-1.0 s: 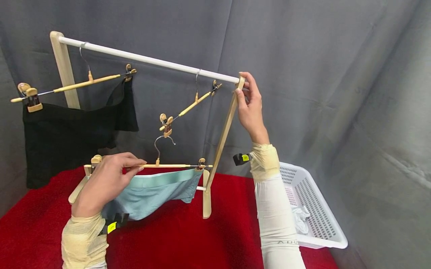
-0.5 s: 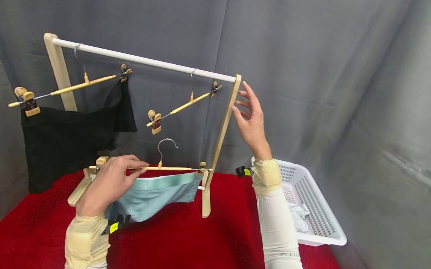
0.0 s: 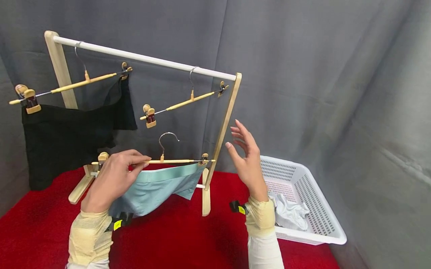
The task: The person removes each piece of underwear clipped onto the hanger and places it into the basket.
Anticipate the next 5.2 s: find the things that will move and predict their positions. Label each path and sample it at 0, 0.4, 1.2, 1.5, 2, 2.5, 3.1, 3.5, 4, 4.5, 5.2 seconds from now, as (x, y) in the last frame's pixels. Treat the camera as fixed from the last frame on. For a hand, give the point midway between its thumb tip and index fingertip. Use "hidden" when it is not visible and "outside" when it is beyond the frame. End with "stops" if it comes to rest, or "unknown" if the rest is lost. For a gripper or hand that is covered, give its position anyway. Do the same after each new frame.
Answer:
wooden clip hanger: (162, 161) (166, 160) (172, 162) (172, 161) (174, 161) (174, 160) (177, 162) stops
light blue underwear: (155, 188) (159, 187) (165, 189) (166, 189) (168, 189) (168, 189) (171, 191) (170, 200) (164, 208) stops
left hand: (154, 163) (158, 162) (164, 163) (164, 163) (167, 164) (165, 162) (169, 163) stops
right hand: (231, 134) (224, 151) (214, 159) (216, 157) (219, 157) (218, 155) (220, 158) (220, 160) (221, 157) (222, 156) (217, 155)

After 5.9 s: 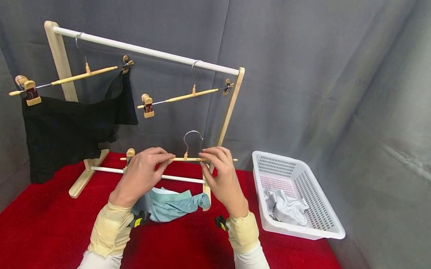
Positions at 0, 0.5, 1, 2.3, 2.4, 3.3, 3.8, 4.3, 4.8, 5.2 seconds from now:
wooden clip hanger: (185, 159) (189, 161) (190, 162) (194, 166) (195, 165) (205, 162) stops
left hand: (178, 161) (180, 162) (181, 163) (186, 168) (187, 168) (173, 154) (162, 150) (164, 153) stops
right hand: (202, 158) (194, 162) (193, 163) (197, 165) (198, 165) (207, 162) (209, 161) unknown

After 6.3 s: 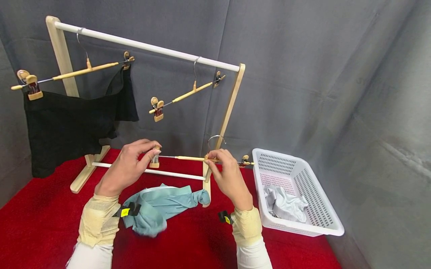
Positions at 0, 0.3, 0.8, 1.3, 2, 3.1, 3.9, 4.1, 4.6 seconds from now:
wooden clip hanger: (206, 159) (207, 159) (207, 160) (206, 159) (202, 162) (201, 163) (200, 164) (200, 164) (196, 161)
left hand: (165, 151) (165, 150) (166, 149) (167, 148) (176, 158) (182, 162) (182, 166) (181, 165) (178, 163)

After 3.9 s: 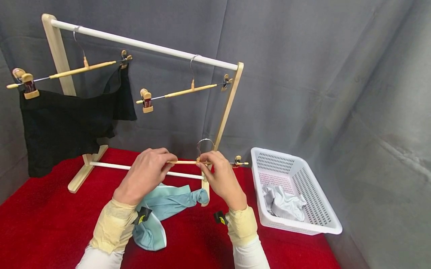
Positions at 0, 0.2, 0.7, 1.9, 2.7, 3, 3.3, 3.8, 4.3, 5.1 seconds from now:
wooden clip hanger: (198, 163) (198, 163) (194, 160) (185, 156) (184, 151) stops
light blue underwear: (158, 208) (158, 208) (158, 208) (158, 208) (152, 211) (153, 210) (153, 210) (153, 209) (160, 210) (177, 198)
left hand: (180, 165) (179, 164) (176, 162) (167, 158) stops
right hand: (200, 162) (200, 162) (204, 157) (172, 182) (159, 208) (161, 206) (163, 204) (165, 206) (174, 202) (200, 184)

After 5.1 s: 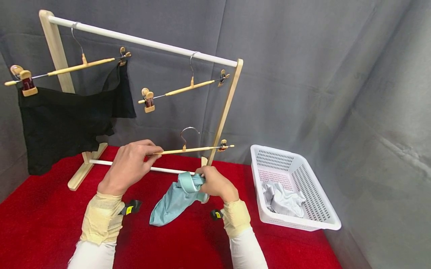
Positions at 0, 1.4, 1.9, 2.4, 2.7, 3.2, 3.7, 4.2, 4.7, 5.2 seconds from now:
wooden clip hanger: (184, 150) (181, 147) (178, 147) (174, 145) stops
light blue underwear: (178, 196) (230, 171) (243, 167) (269, 155) (283, 153) (281, 169) (271, 186) (269, 192) (270, 196) (270, 196)
left hand: (165, 155) (163, 153) (160, 153) stops
right hand: (201, 182) (244, 165) (259, 159) (285, 147) (299, 144) (294, 157) (283, 177) (280, 184) (278, 182) (279, 181)

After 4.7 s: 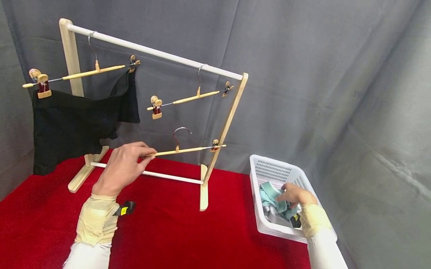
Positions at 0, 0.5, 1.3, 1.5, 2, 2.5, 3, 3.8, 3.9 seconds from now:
wooden clip hanger: (177, 152) (178, 152) (177, 152) (175, 153) (166, 151) (155, 149) (146, 145) (126, 116) (125, 111)
left hand: (159, 156) (160, 156) (159, 157) (158, 157) (149, 156) (138, 155) (129, 154) (109, 128) (107, 123)
right hand: (276, 192) (277, 190) (264, 180) (255, 178) (231, 146) (237, 103) (240, 84) stops

